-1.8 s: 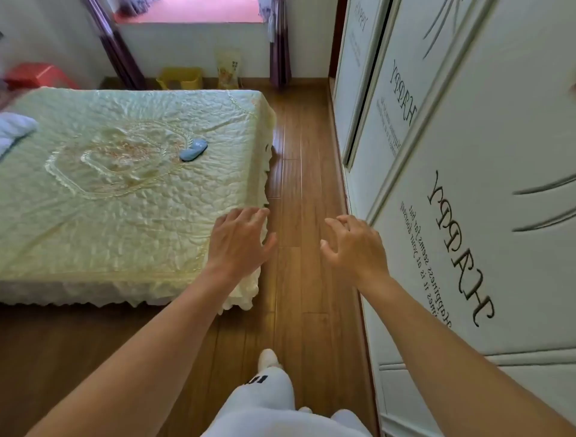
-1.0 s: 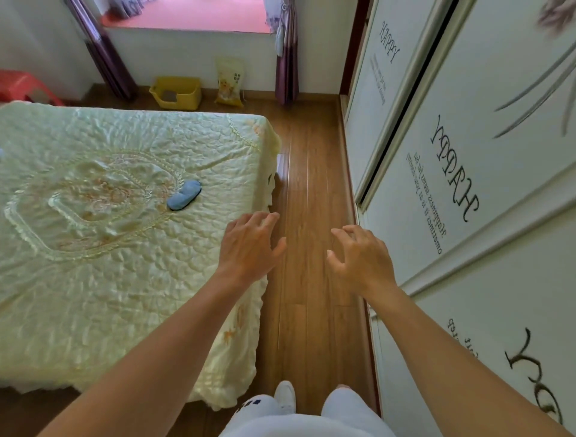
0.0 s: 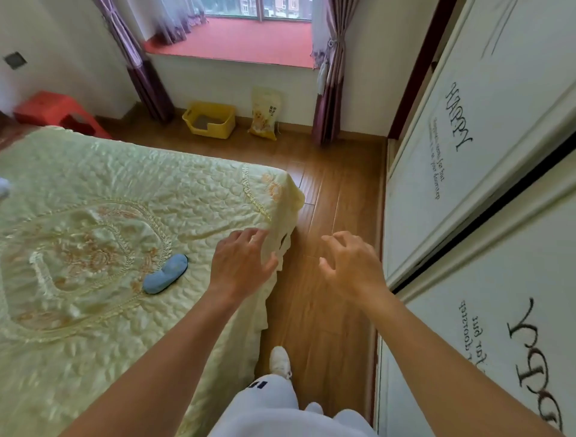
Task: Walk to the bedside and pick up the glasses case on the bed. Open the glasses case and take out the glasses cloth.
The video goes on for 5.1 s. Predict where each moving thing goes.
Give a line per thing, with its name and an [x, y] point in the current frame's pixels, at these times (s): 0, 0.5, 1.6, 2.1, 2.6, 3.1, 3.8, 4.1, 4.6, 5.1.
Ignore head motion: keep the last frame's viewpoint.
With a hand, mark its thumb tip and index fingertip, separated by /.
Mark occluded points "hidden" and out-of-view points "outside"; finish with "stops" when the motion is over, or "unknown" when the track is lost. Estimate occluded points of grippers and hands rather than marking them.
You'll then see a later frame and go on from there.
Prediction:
light blue eye mask with black backing: [167, 274] [167, 274] [167, 274] [167, 274] [166, 270] [116, 229] [87, 194] [101, 198] [98, 201] [93, 209]
left hand: [275, 255]/[266, 234] [223, 193]/[213, 185] [165, 266]/[153, 265] [174, 287]/[162, 277] [163, 280]/[160, 275] [125, 230]/[115, 227] [99, 191]/[99, 198] [100, 200]/[104, 199] [66, 202]/[90, 194] [86, 198]/[87, 210]
right hand: [320, 260]/[324, 239] [262, 182]/[261, 172] [176, 236]/[165, 234] [186, 263]/[172, 264] [174, 262]/[169, 266] [107, 223]/[102, 225] [72, 191]/[57, 186] [95, 192]/[79, 188] [113, 185]/[99, 198] [97, 183]/[92, 189]

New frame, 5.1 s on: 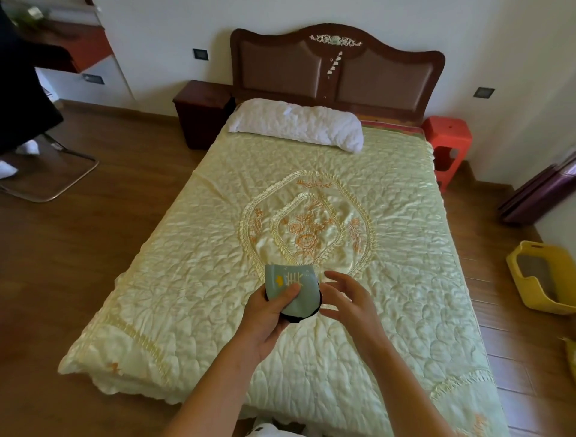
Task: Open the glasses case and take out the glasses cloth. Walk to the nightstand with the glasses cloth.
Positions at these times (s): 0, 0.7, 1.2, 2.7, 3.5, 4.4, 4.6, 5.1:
light blue eye mask with black backing: [293, 291] [200, 332] outside outside outside outside outside outside
left hand: [299, 286]/[295, 280] [214, 318]/[217, 315] outside outside outside outside outside outside
right hand: [322, 287]/[322, 275] [233, 319]/[226, 325] [154, 423]/[151, 426] outside outside outside outside outside

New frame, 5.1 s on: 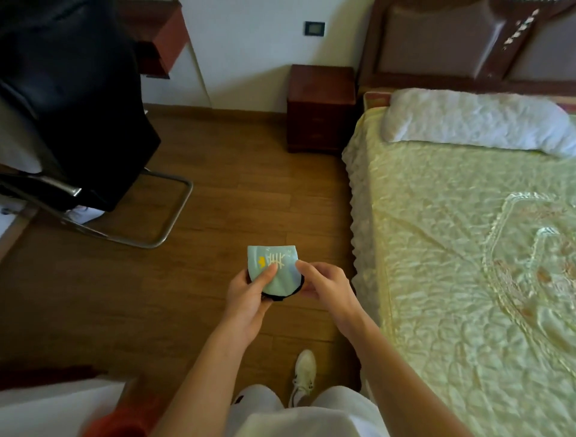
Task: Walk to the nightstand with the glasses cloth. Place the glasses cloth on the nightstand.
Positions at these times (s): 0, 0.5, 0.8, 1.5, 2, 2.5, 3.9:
light blue eye mask with black backing: [275, 270] [305, 189] [300, 131] [311, 68] [334, 24] [328, 14] [319, 60]
left hand: [277, 269]/[273, 262] [307, 187]/[305, 187] [301, 128]/[299, 132] [312, 66]/[309, 71] [336, 19]/[333, 24] [328, 12]/[326, 17] [319, 61]/[318, 63]
right hand: [297, 264]/[292, 271] [325, 185]/[318, 198] [316, 125]/[312, 139] [327, 62]/[321, 76] [348, 22]/[342, 31] [339, 9]/[335, 19] [332, 62]/[334, 67]

